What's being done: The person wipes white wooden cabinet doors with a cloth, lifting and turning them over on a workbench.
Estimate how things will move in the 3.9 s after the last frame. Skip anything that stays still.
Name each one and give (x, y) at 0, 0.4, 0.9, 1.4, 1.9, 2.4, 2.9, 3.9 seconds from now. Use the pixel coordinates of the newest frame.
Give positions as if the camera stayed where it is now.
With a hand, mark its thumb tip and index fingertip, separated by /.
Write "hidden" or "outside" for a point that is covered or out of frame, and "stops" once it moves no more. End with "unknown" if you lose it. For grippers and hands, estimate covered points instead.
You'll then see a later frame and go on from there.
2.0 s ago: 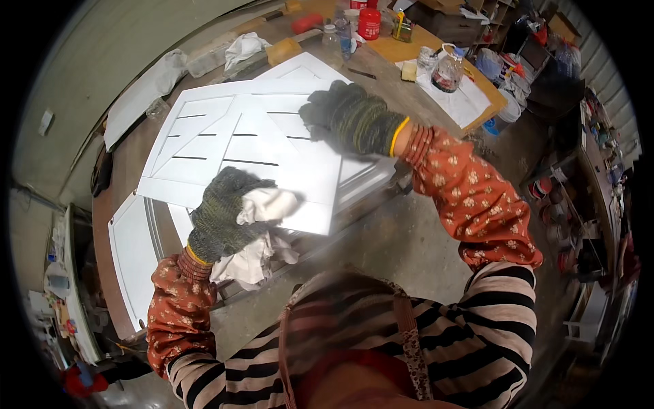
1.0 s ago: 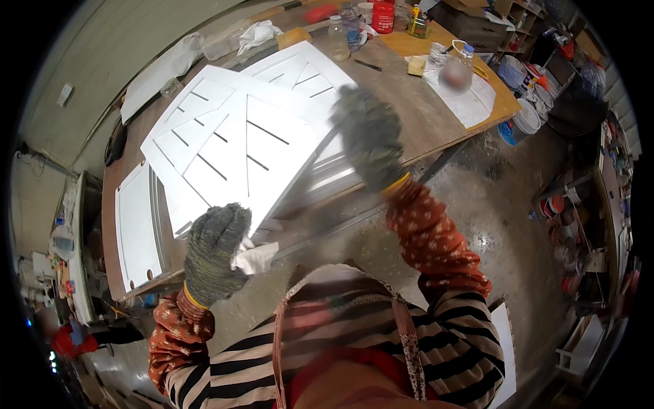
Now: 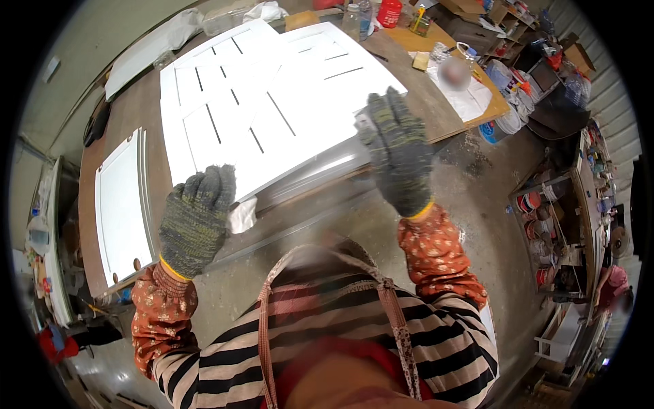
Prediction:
white wooden cabinet door: (245, 110) (264, 105) (264, 96) (262, 93) (261, 89) (258, 93) (257, 97) (264, 100)
white wiping cloth: (242, 215) (284, 218) (297, 184) (294, 184) (293, 183) (298, 183) (264, 243) (271, 229)
thin metal scraper blade: (363, 123) (383, 137) (360, 107) (369, 117) (317, 104) hidden hidden hidden
left hand: (212, 215)/(226, 166) (259, 217)/(261, 162) (264, 190)/(271, 134) (265, 174)/(266, 137) (271, 172)/(265, 138) (271, 174)/(270, 135) (244, 239)/(228, 211) (234, 219)/(234, 197)
right hand: (376, 133)/(362, 109) (382, 140)/(390, 115) (361, 130)/(350, 109) (374, 140)/(349, 117) (336, 122)/(305, 109) (326, 89)/(311, 81) (323, 99)/(298, 84) (330, 50)/(321, 39)

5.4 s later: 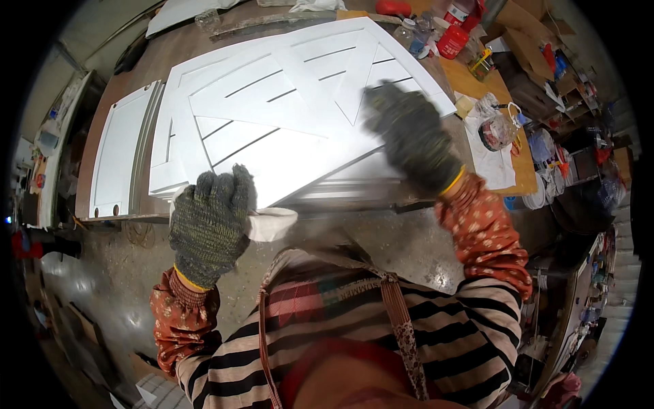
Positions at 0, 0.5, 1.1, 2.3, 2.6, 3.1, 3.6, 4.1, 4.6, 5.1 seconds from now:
white wooden cabinet door: (301, 107) (308, 92) (321, 87) (306, 90) (311, 86) (298, 98) (288, 100) (290, 105) (285, 106) (285, 106)
white wiping cloth: (261, 223) (252, 212) (269, 201) (248, 183) (274, 153) (241, 170) (249, 170) (249, 175) (239, 187) (334, 50)
thin metal scraper blade: hidden (313, 136) hidden hidden (385, 124) hidden hidden hidden (428, 84) hidden
left hand: (241, 223)/(236, 171) (230, 208)/(230, 156) (252, 191)/(246, 145) (340, 175)/(342, 122) (328, 147)/(311, 120) (256, 165)/(235, 142) (242, 133)/(200, 128) (240, 138)/(202, 131) (201, 164)/(179, 151) (228, 73)/(198, 61)
right hand: (369, 128)/(363, 111) (326, 154)/(305, 132) (390, 138)/(382, 107) (398, 74)/(382, 61) (397, 132)/(378, 110) (393, 93)/(376, 72) (325, 106)/(308, 93) (348, 126)/(318, 130) (429, 84)/(425, 59) (315, 46)/(309, 26)

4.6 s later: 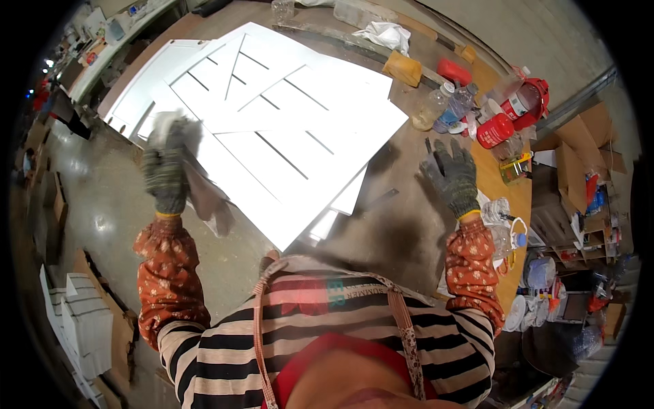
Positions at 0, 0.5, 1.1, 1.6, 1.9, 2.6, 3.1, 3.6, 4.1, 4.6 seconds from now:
white wooden cabinet door: (268, 112) (268, 112) (255, 102) (232, 108) (235, 122) (208, 138) (221, 40) (241, 40) (255, 52) (245, 110)
white wiping cloth: (194, 169) (303, 82) (308, 44) (333, 14) (203, 69) (321, 71) (418, 24) (412, 52) (421, 81) (423, 56)
left hand: (174, 134)/(166, 114) (211, 71)/(204, 49) (274, 192)/(270, 158) (204, 204)/(182, 176) (209, 233)/(207, 223) (134, 219)/(141, 213) (86, 113)/(95, 94) (88, 84)/(97, 69) (106, 120)/(100, 104) (127, 128)/(137, 122)
right hand: (438, 164)/(447, 136) (286, 73)/(287, 50) (313, 70)/(314, 38) outside (208, 81)/(192, 60) (345, 72)/(333, 41) (397, 32)/(403, 23) (388, 57)/(403, 47) (425, 69)/(436, 50) (413, 29)/(422, 5)

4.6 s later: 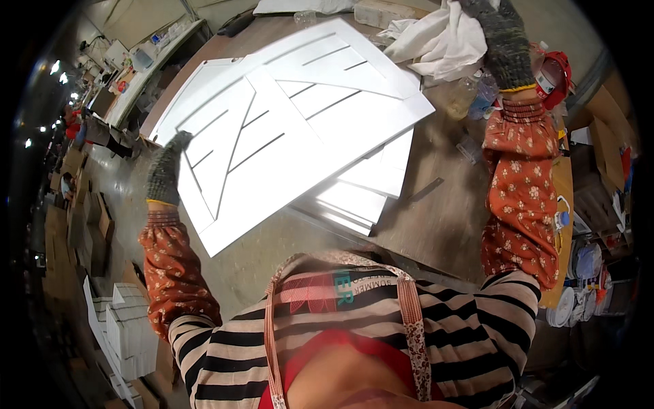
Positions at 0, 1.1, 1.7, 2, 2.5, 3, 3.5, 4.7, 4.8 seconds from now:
white wooden cabinet door: (286, 118) (288, 28) (305, 139) (324, 127) (317, 135) (339, 139) (330, 133) (324, 137) (325, 136)
white wiping cloth: (439, 43) hidden (473, 81) (334, 176) (427, 161) (495, 174) (445, 181) (435, 186) (444, 159)
left hand: (174, 143)/(182, 137) (175, 169)/(168, 127) (238, 192)/(235, 176) (276, 168)/(277, 153) (282, 168)/(283, 156) (238, 213)/(236, 193) (239, 218)/(221, 201) (270, 226)/(252, 198) (270, 229)/(253, 201)
right hand: (424, 20)/outside (453, 78)/(457, 52) (470, 93)/(476, 62) (335, 198)/(311, 159) (348, 162)/(336, 139) (503, 175)/(504, 164) (438, 187)/(449, 159) (425, 177)/(428, 169) (453, 159)/(457, 147)

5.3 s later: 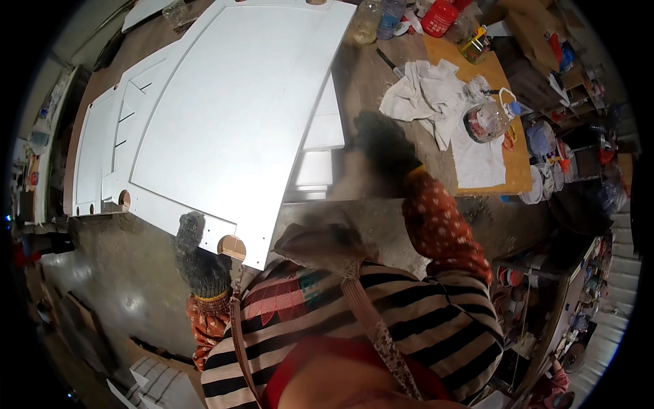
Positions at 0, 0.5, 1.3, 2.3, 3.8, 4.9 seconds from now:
white wooden cabinet door: (235, 118) (234, 121) (234, 115) (233, 117) (228, 118) (215, 130)
thin metal scraper blade: hidden hidden hidden (306, 87) (301, 73) (291, 108)
left hand: (225, 239)/(194, 221) (234, 235)/(207, 217) (263, 251)/(230, 233) (251, 242)/(215, 229) (255, 241)/(216, 224) (239, 217)/(212, 203)
right hand: (358, 139)/(360, 131) (391, 190)/(386, 184) (341, 39)/(330, 22) (336, 100)/(312, 88) (327, 83)/(312, 72) (317, 178)/(292, 133)

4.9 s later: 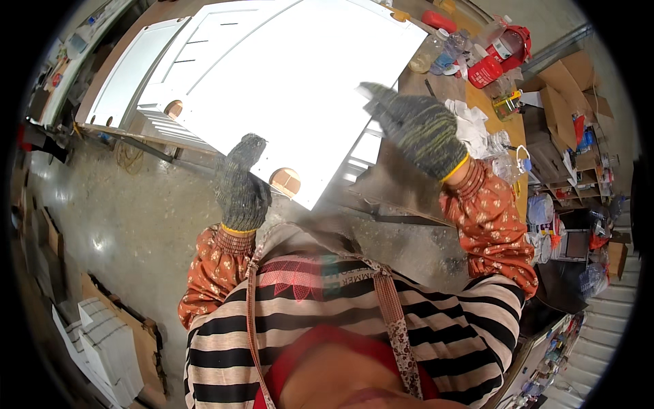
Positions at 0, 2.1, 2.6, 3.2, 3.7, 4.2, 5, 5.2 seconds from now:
white wiping cloth: (468, 125) (468, 125) (466, 133) (363, 72) (452, 77) (427, 82) stops
left hand: (274, 168)/(258, 144) (187, 199)/(191, 178) (201, 189)/(180, 160) (208, 177)/(198, 154) (180, 192)/(173, 167) (214, 188)/(192, 162) (222, 172)/(220, 146) (224, 178)/(217, 150)
right hand: (364, 157)/(357, 113) (447, 101)/(453, 97) (459, 135)/(478, 122) (327, 98)/(324, 75) (468, 68)/(464, 54) (437, 120)/(442, 105) (370, 81)/(372, 60) (396, 67)/(397, 55)

